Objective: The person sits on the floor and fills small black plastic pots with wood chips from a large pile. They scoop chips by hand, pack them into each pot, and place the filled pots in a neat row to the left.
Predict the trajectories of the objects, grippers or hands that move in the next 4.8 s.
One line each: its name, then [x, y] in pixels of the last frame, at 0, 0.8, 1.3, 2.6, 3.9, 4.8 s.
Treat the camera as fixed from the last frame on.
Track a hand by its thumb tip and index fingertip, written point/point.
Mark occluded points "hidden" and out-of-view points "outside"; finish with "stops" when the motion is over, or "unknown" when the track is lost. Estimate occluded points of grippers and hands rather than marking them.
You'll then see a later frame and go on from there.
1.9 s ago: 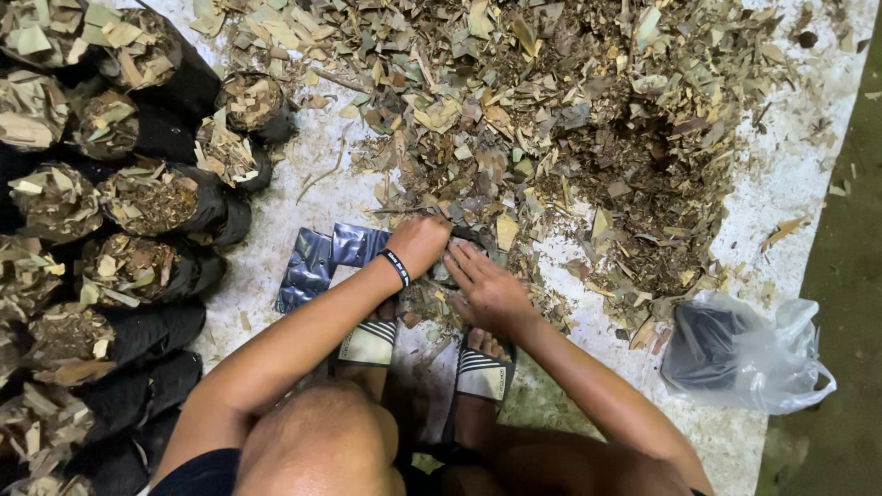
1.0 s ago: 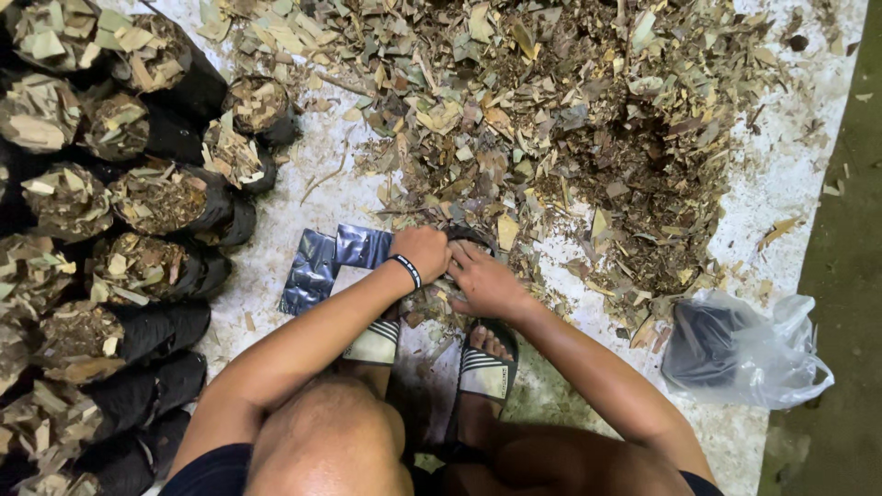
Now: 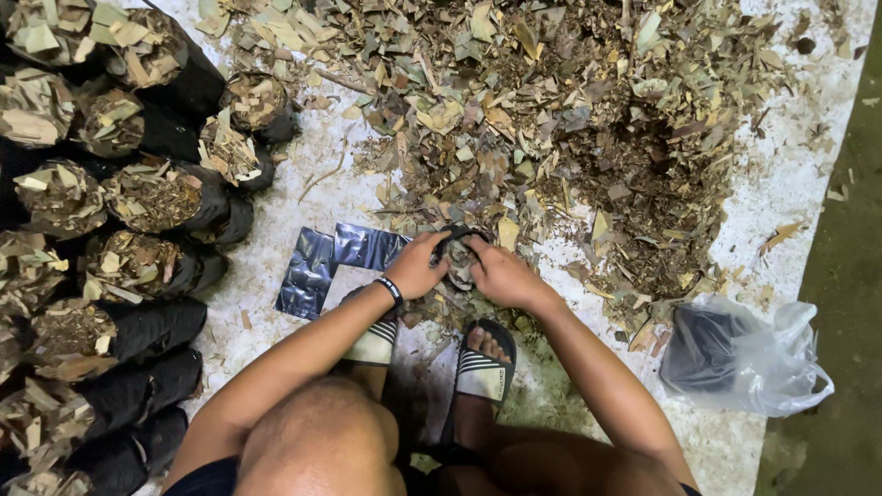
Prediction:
left hand: [450, 260]/[450, 230] [451, 255]/[437, 246] [452, 248]/[445, 250] [443, 248]/[441, 242] [448, 253]/[437, 258] [453, 257]/[468, 250]
right hand: [478, 269]/[470, 242] [464, 301]/[456, 254] [454, 310]/[457, 258] [453, 311]/[451, 252] [471, 309]/[451, 269] [539, 213]/[556, 163]

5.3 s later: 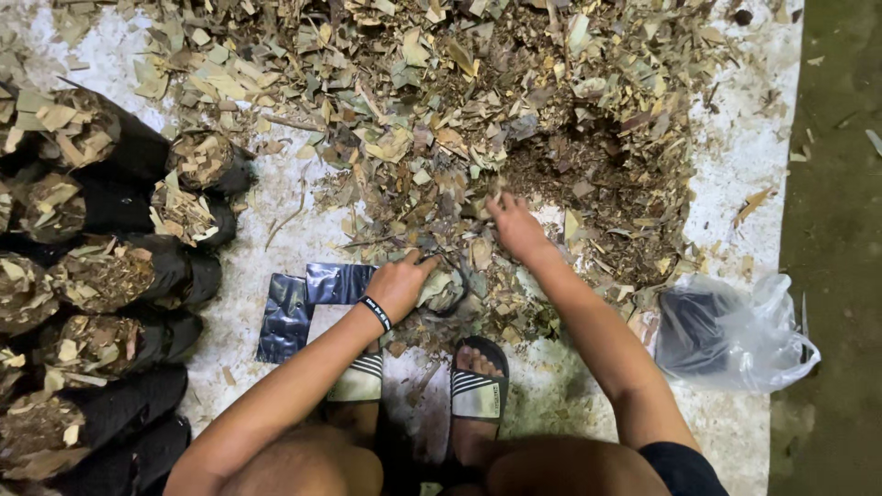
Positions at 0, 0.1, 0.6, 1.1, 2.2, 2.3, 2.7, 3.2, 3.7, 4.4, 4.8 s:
left hand: [412, 280]/[437, 256] [412, 280]/[435, 255] [409, 276]/[430, 262] [417, 280]/[416, 253] [415, 279]/[431, 265] [420, 277]/[435, 248] [412, 297]/[404, 294] [432, 308]/[409, 305] [411, 294]/[398, 301] [409, 292]/[402, 297] [411, 289]/[407, 288]
right hand: [504, 229]/[487, 199] [509, 232]/[489, 207] [502, 230]/[501, 222] [453, 289]/[415, 265] [428, 340]/[424, 285] [435, 339]/[431, 278] [441, 306]/[430, 271] [432, 301]/[428, 275] [432, 305]/[423, 278] [449, 301]/[417, 287] [434, 296]/[431, 295]

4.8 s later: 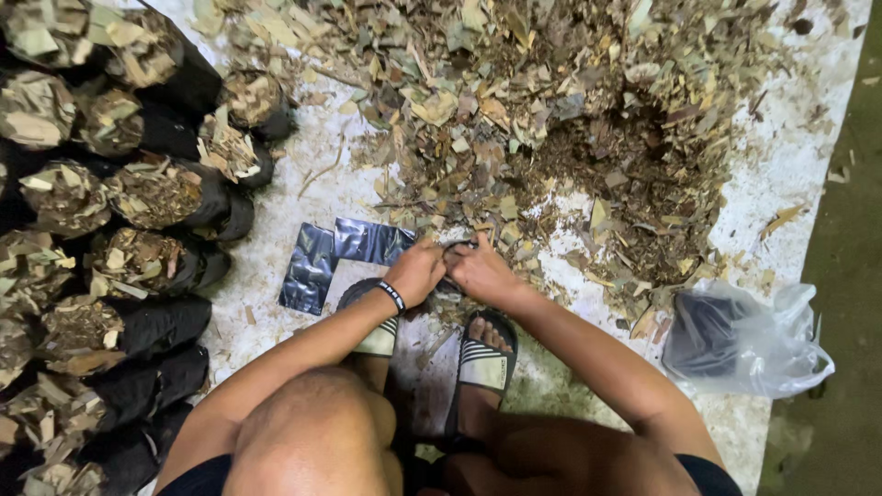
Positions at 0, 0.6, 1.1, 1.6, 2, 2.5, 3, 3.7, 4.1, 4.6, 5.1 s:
left hand: [443, 263]/[439, 262] [449, 272]/[441, 251] [451, 264]/[437, 257] [447, 263]/[443, 259] [445, 255]/[452, 238] [449, 257]/[453, 252] [446, 258]/[463, 241] [448, 260]/[452, 246] [450, 261]/[460, 244] [446, 259]/[468, 244] [450, 256]/[444, 245]
right hand: [463, 275]/[459, 274] [486, 263]/[487, 255] [474, 282]/[468, 260] [470, 270]/[467, 254] [556, 203]/[571, 187] [520, 226]/[516, 173] [526, 223]/[506, 208] [476, 271]/[455, 242] [453, 306]/[459, 260] [455, 305]/[463, 260] [483, 263]/[484, 246]

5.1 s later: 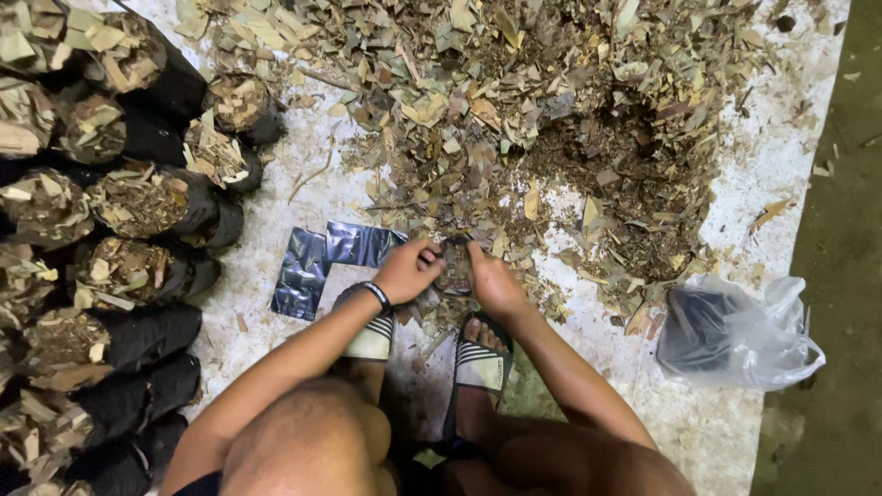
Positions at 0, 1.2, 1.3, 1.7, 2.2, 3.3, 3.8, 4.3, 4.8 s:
left hand: [441, 265]/[434, 255] [438, 254]/[433, 255] [435, 257]/[431, 253] [437, 266]/[429, 257] [436, 262]/[427, 262] [444, 285]/[437, 259] [439, 276]/[437, 256] [432, 263]/[438, 249] [452, 285]/[442, 257]
right hand: [474, 271]/[474, 254] [469, 281]/[451, 266] [459, 271]/[455, 264] [483, 289]/[461, 267] [475, 286]/[441, 266] [479, 278]/[462, 262] [484, 310]/[443, 277] [462, 311]/[435, 262] [475, 284]/[466, 258]

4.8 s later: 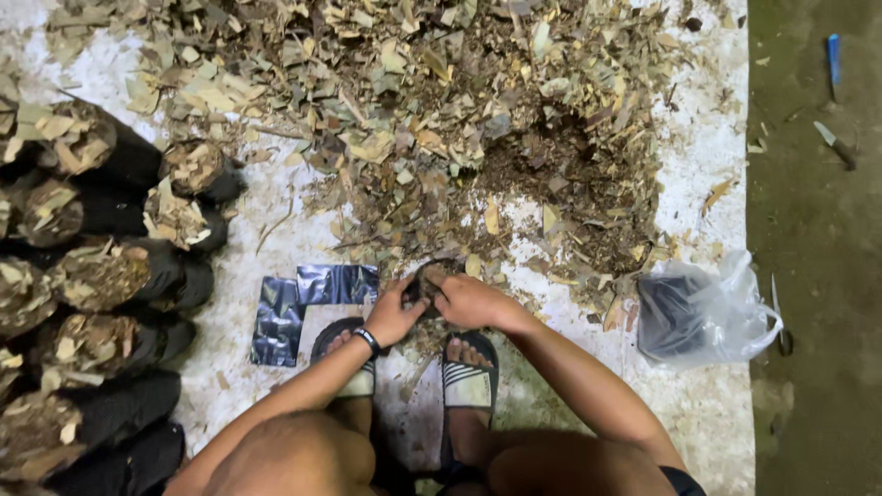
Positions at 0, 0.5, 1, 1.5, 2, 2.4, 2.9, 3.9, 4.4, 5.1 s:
small black plastic pot: [436, 285] [427, 302] [426, 325] [398, 277] [365, 264] [377, 273] [431, 277] [442, 273] [431, 278] [430, 286]
handful of wood chips: hidden hidden hidden hidden hidden hidden hidden [466, 235] [439, 256] hidden
left hand: [423, 303]/[410, 277] [408, 317]/[408, 282] [400, 337]/[409, 303] [369, 301]/[374, 263] [338, 291]/[339, 249] [352, 299]/[354, 260] [408, 291]/[410, 262] [420, 257]/[420, 251] [407, 263]/[413, 247] [418, 268]/[420, 265]
right hand: [441, 299]/[429, 276] [493, 178]/[511, 151] [444, 227]/[422, 209] [460, 261]/[456, 231] [463, 233]/[459, 211] [478, 304]/[472, 301] [473, 249]/[501, 178] [477, 268]/[474, 240] [448, 300]/[432, 261] [432, 340]/[426, 286]

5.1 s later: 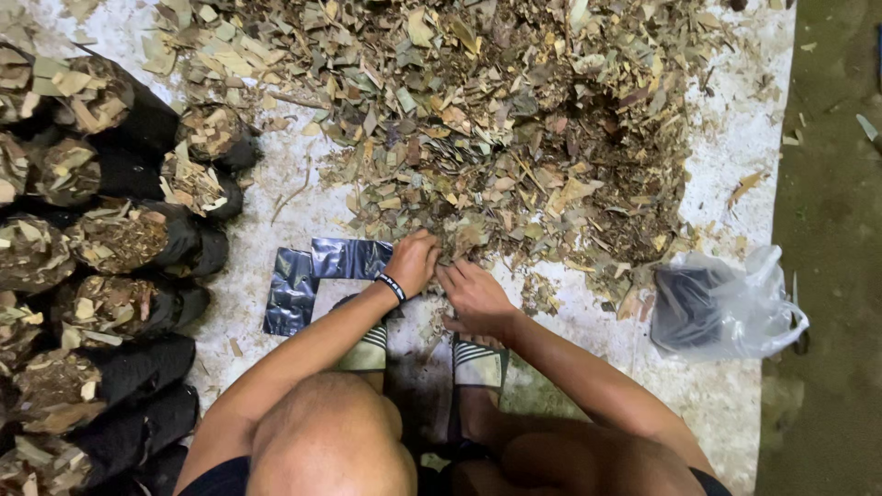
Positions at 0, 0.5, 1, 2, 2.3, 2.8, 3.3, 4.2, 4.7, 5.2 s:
left hand: [434, 251]/[436, 248] [399, 303]/[407, 316] [440, 259]/[436, 246] [440, 266]/[443, 243] [435, 262]/[438, 247] [439, 265]/[437, 246] [433, 256]/[432, 250] [444, 251]/[435, 247] [436, 279]/[423, 285] [421, 267]/[416, 267]
right hand: [445, 325]/[442, 270] [449, 316]/[441, 265] [449, 316]/[441, 274] [462, 243]/[458, 222] [463, 273]/[436, 254] [447, 331]/[444, 279] [447, 323]/[444, 273] [447, 306]/[452, 255] [460, 277]/[445, 259] [450, 291]/[457, 254]

